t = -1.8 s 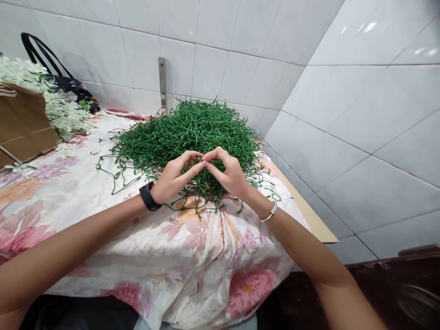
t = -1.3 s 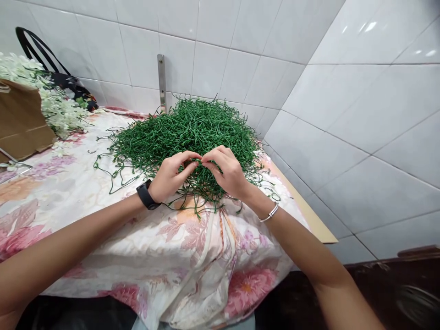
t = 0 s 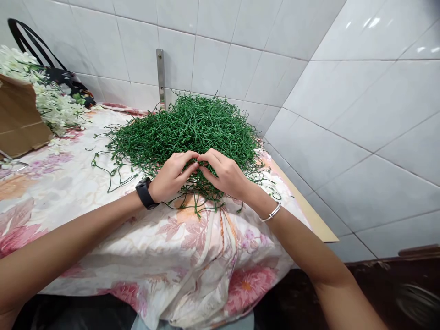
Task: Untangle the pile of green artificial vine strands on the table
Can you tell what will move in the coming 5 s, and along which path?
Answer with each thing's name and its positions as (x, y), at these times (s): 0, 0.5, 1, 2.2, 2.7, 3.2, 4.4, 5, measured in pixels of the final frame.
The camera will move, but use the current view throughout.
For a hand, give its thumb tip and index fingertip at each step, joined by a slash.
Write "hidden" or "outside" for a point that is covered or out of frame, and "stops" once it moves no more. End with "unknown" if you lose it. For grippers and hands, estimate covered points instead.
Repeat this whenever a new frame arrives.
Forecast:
left hand: (200, 164)/(202, 162) (201, 169)/(203, 165) (204, 169)/(203, 172) (212, 172)/(212, 168) (217, 173)/(213, 180) (208, 171)/(206, 175) (195, 177)/(205, 170) (194, 168)/(200, 149)
right hand: (204, 166)/(198, 163) (204, 165)/(200, 156) (212, 154)/(214, 148) (214, 156)/(233, 149) (216, 156)/(232, 143) (214, 159)/(226, 144) (217, 155)/(218, 155) (227, 148)/(219, 138)

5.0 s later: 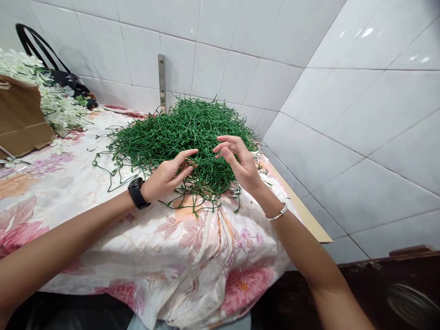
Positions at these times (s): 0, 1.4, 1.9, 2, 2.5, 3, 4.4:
left hand: (193, 169)/(198, 150) (197, 172)/(198, 163) (200, 177)/(206, 164) (201, 179)/(205, 168) (197, 175)/(202, 168) (197, 178)/(199, 172) (201, 179)/(198, 178)
right hand: (224, 150)/(217, 140) (200, 173)/(202, 172) (209, 168)/(205, 168) (208, 170)/(204, 170) (208, 170)/(202, 168) (220, 169)/(202, 169) (199, 185)/(199, 175)

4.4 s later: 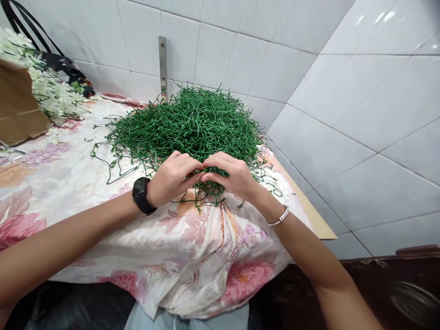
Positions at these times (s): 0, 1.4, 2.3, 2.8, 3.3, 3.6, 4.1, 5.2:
left hand: (205, 173)/(202, 171) (200, 169)/(208, 161) (202, 170)/(203, 169) (208, 179)/(209, 179) (209, 176)/(211, 180) (197, 173)/(201, 178) (195, 157)/(198, 149) (203, 171)/(205, 167)
right hand: (203, 179)/(202, 168) (215, 162)/(209, 164) (207, 175)/(208, 176) (210, 160)/(228, 179) (215, 150)/(230, 155) (285, 115)/(294, 134) (222, 154)/(217, 152) (214, 164)/(211, 167)

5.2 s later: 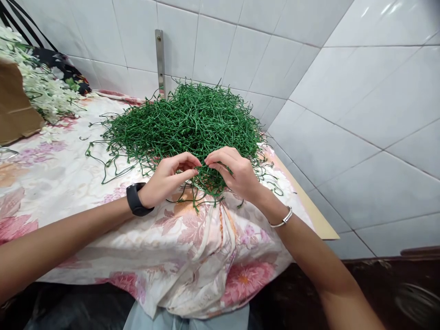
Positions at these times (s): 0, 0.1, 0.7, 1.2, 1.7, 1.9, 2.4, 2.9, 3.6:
green artificial vine strand: hidden hidden hidden (203, 172) (206, 175) (209, 176) (211, 180) (380, 137) hidden
left hand: (201, 170)/(204, 166) (201, 169)/(202, 168) (202, 168)/(201, 168) (202, 172)/(206, 168) (201, 176)/(209, 179) (203, 177)/(209, 184) (204, 181)/(212, 185) (181, 157)/(186, 163) (167, 98)/(169, 99)
right hand: (212, 163)/(209, 165) (211, 164)/(208, 166) (206, 175)/(196, 163) (212, 169)/(202, 159) (212, 168)/(212, 157) (212, 166)/(223, 159) (214, 165)/(240, 163) (377, 112)/(389, 138) (218, 126)/(219, 128)

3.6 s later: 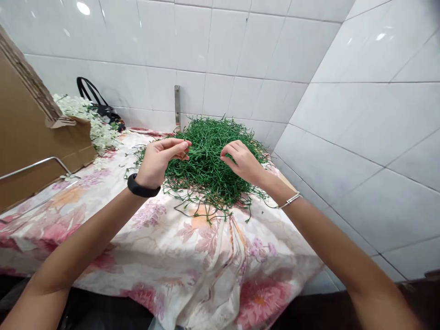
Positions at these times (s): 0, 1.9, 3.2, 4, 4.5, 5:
green artificial vine strand: hidden hidden hidden (203, 161) (222, 97) hidden
left hand: (189, 144)/(190, 144) (181, 184)/(210, 168) (222, 208)/(225, 202) (201, 177)/(208, 150) (172, 160)/(177, 146) (195, 188)/(201, 183)

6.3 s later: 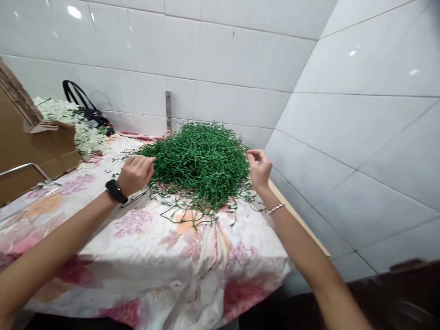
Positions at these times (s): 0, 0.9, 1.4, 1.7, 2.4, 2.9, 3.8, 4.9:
left hand: (153, 165)/(157, 160) (185, 133)/(184, 131) unknown
right hand: (250, 154)/(247, 153) (243, 167)/(238, 161) (237, 170)/(231, 164) (236, 171)/(229, 165) (231, 176)/(222, 170) (233, 174)/(225, 167) (229, 163)/(223, 160) (200, 115)/(199, 106)

